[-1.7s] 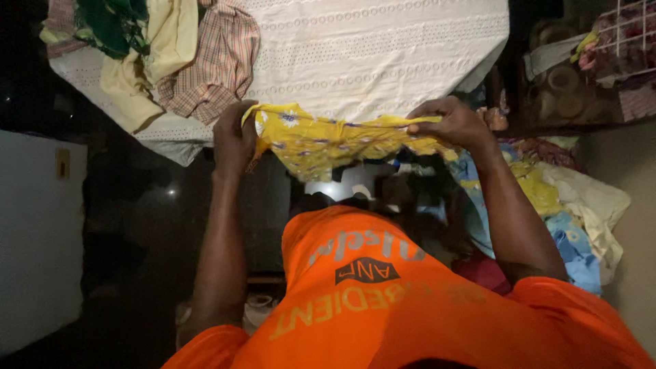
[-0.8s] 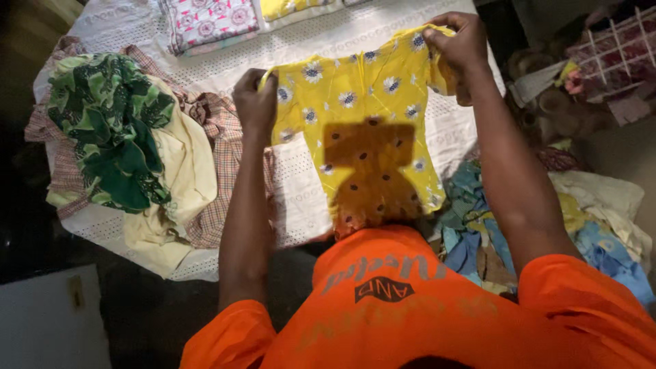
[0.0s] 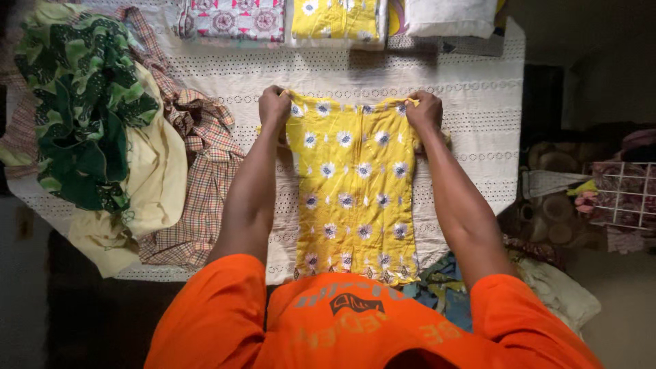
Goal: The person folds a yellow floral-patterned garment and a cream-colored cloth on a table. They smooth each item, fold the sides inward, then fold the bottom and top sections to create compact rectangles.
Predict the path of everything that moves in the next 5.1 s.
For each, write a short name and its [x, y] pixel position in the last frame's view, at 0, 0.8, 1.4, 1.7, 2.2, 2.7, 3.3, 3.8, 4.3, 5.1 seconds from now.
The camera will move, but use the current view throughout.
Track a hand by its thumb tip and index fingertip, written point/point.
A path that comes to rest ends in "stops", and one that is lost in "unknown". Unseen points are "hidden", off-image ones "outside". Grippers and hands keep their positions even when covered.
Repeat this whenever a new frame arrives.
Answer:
yellow floral blouse: [355, 184] [361, 180] [356, 182] [356, 183] [355, 187] [367, 191] [367, 192] [373, 197] [372, 190] [365, 201]
left hand: [288, 92]/[285, 95] [289, 135]/[270, 109] [264, 129]/[264, 128] [261, 129]/[259, 133] [276, 141]/[255, 123] [294, 162]/[293, 163] [306, 177]/[304, 174] [308, 178]/[306, 174] [324, 239]/[316, 238] [316, 268]/[308, 261]
right hand: [406, 101]/[411, 97] [321, 131]/[319, 102] [319, 134]/[317, 105] [319, 133]/[317, 104] [328, 133]/[324, 104] [428, 153]/[432, 156] [419, 156]/[421, 159] [423, 183]/[425, 182] [416, 224]/[419, 223] [422, 245]/[430, 244]

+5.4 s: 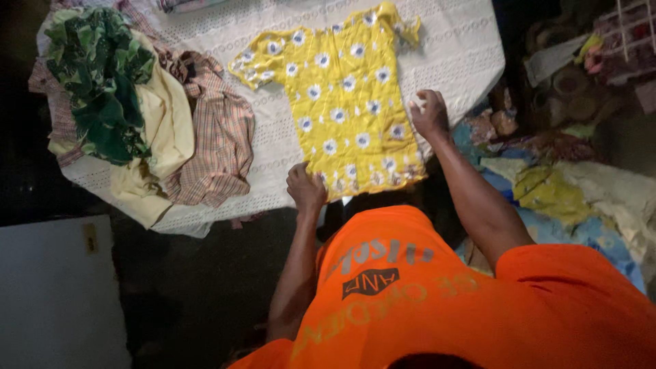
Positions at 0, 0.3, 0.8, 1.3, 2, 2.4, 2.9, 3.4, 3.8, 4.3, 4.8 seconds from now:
yellow floral blouse: [348, 110] [346, 112] [342, 103] [340, 102] [336, 102] [332, 106] [328, 109] [328, 107] [331, 106] [329, 103] [324, 101]
left hand: [318, 176]/[307, 165] [339, 149]/[329, 136] [348, 134]/[339, 125] [352, 122]/[342, 113] [360, 106]/[352, 91] [391, 83]/[385, 75] [377, 41]/[389, 44] [394, 46]/[401, 51] [408, 54]/[413, 62] [365, 58]/[366, 58] [293, 52]/[272, 36]
right hand: [411, 104]/[420, 94] [399, 69]/[411, 43] [414, 23]/[416, 22] [422, 11]/[416, 19] [417, 17]/[421, 16] [432, 19]/[435, 23] [413, 16]/[417, 15] [384, 11]/[389, 7] outside outside [337, 34]/[344, 12]

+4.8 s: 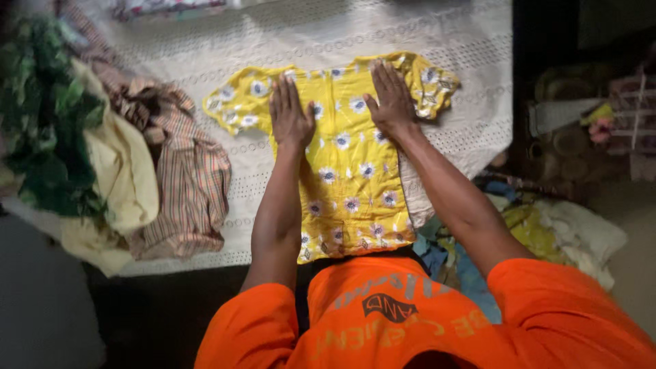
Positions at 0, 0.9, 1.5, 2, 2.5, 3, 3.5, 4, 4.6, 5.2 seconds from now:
yellow floral blouse: [341, 161] [336, 153] [337, 156] [347, 156] [348, 150] [346, 138] [348, 144] [351, 160] [357, 161] [365, 152]
left hand: [311, 102]/[288, 79] [301, 93]/[285, 70] [287, 105]/[276, 84] [287, 107]/[268, 84] [299, 115]/[288, 90] [302, 135]/[285, 111] [338, 171]/[325, 149] [319, 217]/[301, 197] [338, 245]/[327, 224] [368, 189]/[362, 164]
right hand: [366, 93]/[376, 66] [326, 95]/[333, 67] [325, 98]/[330, 70] [372, 92]/[395, 67] [342, 116]/[354, 87] [366, 126]/[381, 100] [346, 167]/[351, 141] [398, 191]/[409, 165] [398, 215]/[406, 194] [422, 178]/[430, 166]

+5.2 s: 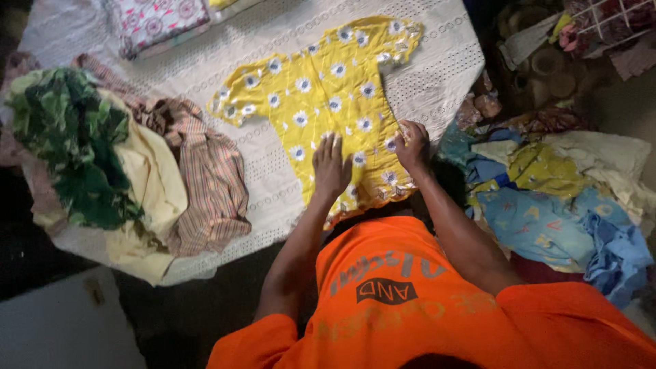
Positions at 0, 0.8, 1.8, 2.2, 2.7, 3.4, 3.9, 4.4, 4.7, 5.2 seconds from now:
yellow floral blouse: [338, 125] [330, 122] [331, 133] [331, 129] [325, 128] [312, 136] [313, 126] [317, 136] [323, 140] [327, 146]
left hand: [351, 158]/[339, 137] [371, 140]/[360, 125] [371, 45]/[360, 38] [339, 42]/[343, 52] [303, 43]/[307, 54] [278, 87]/[267, 77] [337, 110]/[338, 94] [338, 111]/[338, 92] [352, 141]/[338, 127] [364, 195]/[356, 195]
right hand: [399, 135]/[403, 122] [406, 38]/[415, 14] [347, 46]/[348, 20] [378, 76]/[386, 79] [367, 112]/[373, 103] [334, 136]/[330, 116] [349, 151]/[346, 135] [369, 184]/[369, 164] [374, 209]/[369, 198] [386, 190]/[393, 183]

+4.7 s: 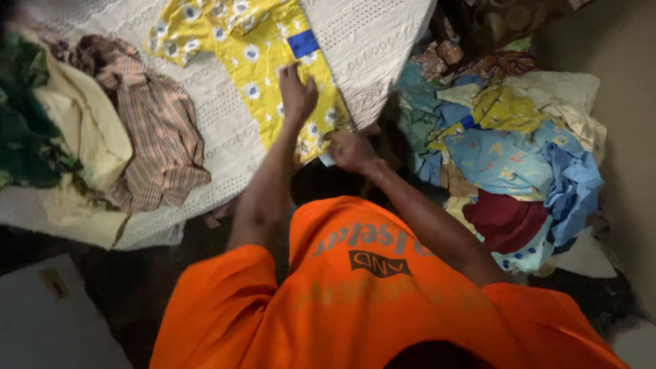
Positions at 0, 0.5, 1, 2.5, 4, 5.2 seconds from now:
yellow floral blouse: [279, 74] [286, 85] [283, 88] [269, 55] [274, 52] [254, 55]
left hand: [311, 78]/[296, 63] [326, 139]/[318, 140] [323, 137]/[320, 136] [293, 1]/outside [309, 39]/[306, 12] outside
right hand: [332, 147]/[327, 136] [348, 133]/[355, 126] [351, 132]/[354, 126] [291, 35]/[294, 16] [309, 59]/[315, 32] [264, 58]/[258, 38]

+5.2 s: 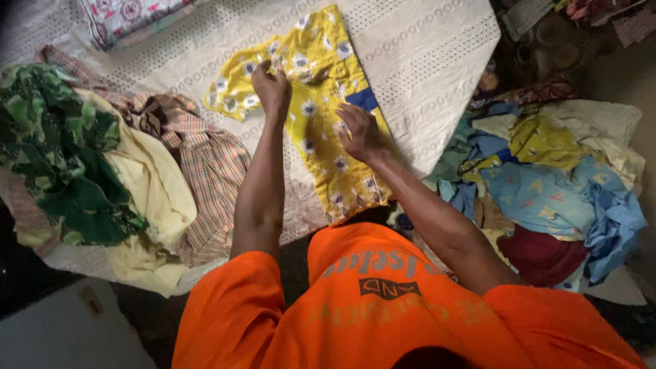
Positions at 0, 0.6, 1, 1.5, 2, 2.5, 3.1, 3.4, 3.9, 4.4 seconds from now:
yellow floral blouse: [328, 121] [332, 124] [334, 127] [347, 127] [351, 124] [349, 126] stops
left hand: [279, 69]/[270, 62] [278, 61]/[274, 63] [281, 60]/[279, 60] [375, 89]/[368, 83] [330, 94]/[332, 103] [341, 100]/[345, 107] [375, 93]/[352, 75] [377, 101]/[343, 82] [378, 108]/[337, 97] [353, 130]/[337, 111]
right hand: [341, 129]/[338, 111] [333, 114]/[317, 92] [324, 113]/[318, 95] [392, 113]/[395, 92] [372, 40]/[374, 39] [349, 23]/[357, 25] [361, 73]/[345, 67] [353, 72]/[339, 46] [349, 64]/[344, 32] [340, 100]/[339, 84]

